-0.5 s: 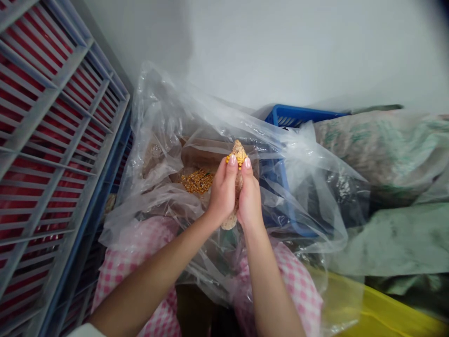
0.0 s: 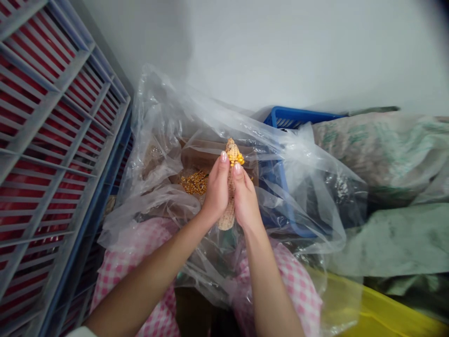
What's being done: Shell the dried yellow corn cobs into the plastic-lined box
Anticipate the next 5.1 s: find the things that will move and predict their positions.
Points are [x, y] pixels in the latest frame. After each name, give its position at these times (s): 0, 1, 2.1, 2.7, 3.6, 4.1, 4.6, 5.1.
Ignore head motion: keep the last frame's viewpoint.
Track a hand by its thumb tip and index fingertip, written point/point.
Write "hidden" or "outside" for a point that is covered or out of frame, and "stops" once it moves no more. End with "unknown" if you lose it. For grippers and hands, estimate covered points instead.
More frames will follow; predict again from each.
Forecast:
left hand: [224, 157]/[239, 163] [237, 162]/[246, 167] [232, 157]/[245, 167] [232, 155]/[248, 165] [232, 156]/[249, 166] [228, 156]/[246, 170] [235, 156]/[250, 167] [235, 155]/[249, 170]
right hand: [239, 165]/[226, 159] [253, 162]/[237, 155] [249, 165]/[234, 157] [252, 165]/[239, 158] [253, 165]/[239, 159] [252, 167]/[233, 163] [258, 164]/[239, 157] [263, 165]/[237, 158]

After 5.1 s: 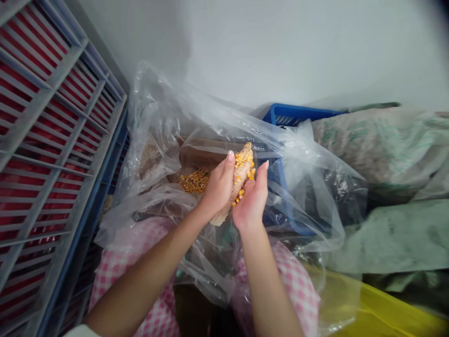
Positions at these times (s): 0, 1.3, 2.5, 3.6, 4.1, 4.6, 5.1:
left hand: [232, 153]/[247, 168] [229, 151]/[241, 159] [233, 152]/[241, 161] [237, 156]/[246, 160] [233, 154]/[242, 153] [240, 155]/[246, 158] [239, 157]/[244, 160]
right hand: [261, 163]/[235, 156] [251, 165]/[236, 159] [253, 166]/[237, 155] [257, 163]/[241, 157] [258, 164]/[241, 160] [250, 167]/[245, 165] [248, 167]/[246, 170]

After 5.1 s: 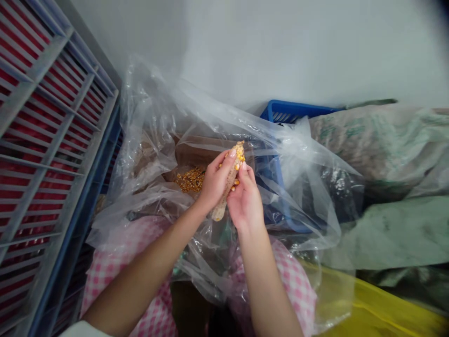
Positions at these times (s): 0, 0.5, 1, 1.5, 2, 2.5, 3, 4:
left hand: [234, 154]/[239, 158] [238, 157]/[243, 160] [243, 160]/[247, 158] [246, 161]/[249, 157] [247, 161]/[248, 156] [247, 161]/[249, 155] [243, 160]/[246, 156] [215, 142]/[217, 145]
right hand: [243, 165]/[241, 168] [249, 165]/[241, 164] [253, 165]/[243, 161] [255, 165]/[244, 159] [255, 168]/[247, 164] [253, 168]/[247, 166] [248, 168]/[242, 166] [222, 185]/[222, 173]

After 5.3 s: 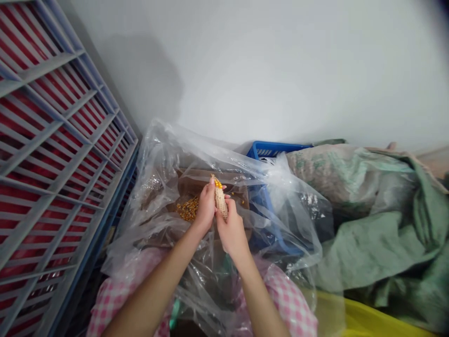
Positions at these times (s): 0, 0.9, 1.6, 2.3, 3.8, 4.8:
partly shelled corn cob: [221, 204] [225, 204] [224, 200] [222, 199] [222, 210] [228, 210]
left hand: [215, 180]/[221, 185] [217, 176]/[224, 186] [202, 175]/[218, 185] [210, 174]/[220, 179] [214, 174]/[222, 176] [218, 178]/[229, 177]
right hand: [218, 209]/[219, 200] [224, 212]/[226, 200] [224, 210]/[227, 198] [221, 208]/[224, 198] [218, 201]/[216, 199] [230, 195]/[223, 201]

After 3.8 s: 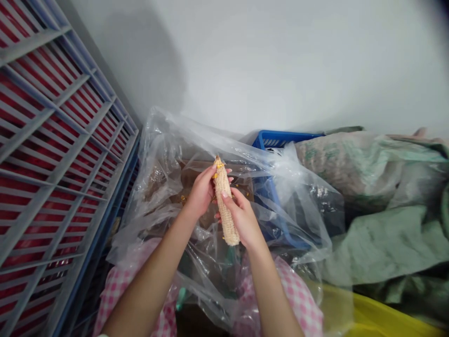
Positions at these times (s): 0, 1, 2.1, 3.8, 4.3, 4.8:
left hand: [217, 164]/[225, 166] [221, 169]/[233, 168] [214, 163]/[228, 166] [222, 184]/[225, 186] [214, 186]/[214, 178] [218, 189]/[217, 182]
right hand: [221, 193]/[218, 191] [234, 187]/[226, 193] [234, 185]/[214, 206] unknown

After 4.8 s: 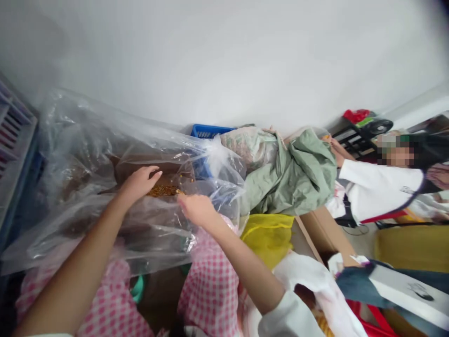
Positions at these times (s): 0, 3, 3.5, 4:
left hand: [160, 173]/[159, 169] [182, 172]/[178, 179] [185, 174]/[182, 180] [185, 176]/[183, 180]

